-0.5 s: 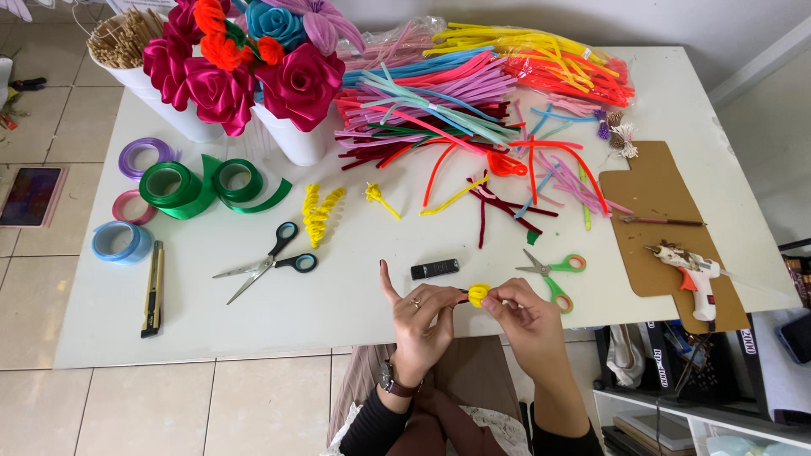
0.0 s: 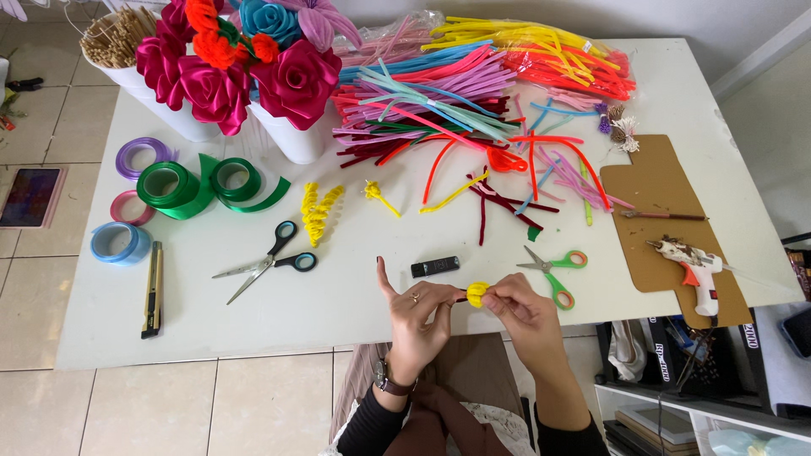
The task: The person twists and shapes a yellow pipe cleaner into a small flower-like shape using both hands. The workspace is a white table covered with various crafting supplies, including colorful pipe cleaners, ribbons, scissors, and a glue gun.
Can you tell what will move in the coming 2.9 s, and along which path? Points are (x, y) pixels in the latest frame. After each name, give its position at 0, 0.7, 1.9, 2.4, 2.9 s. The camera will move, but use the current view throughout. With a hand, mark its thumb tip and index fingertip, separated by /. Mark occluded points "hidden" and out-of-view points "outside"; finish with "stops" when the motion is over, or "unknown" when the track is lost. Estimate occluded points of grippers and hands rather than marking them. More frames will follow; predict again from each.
left hand: (445, 292)/(465, 298) (458, 290)/(466, 293) (461, 301)/(462, 305) stops

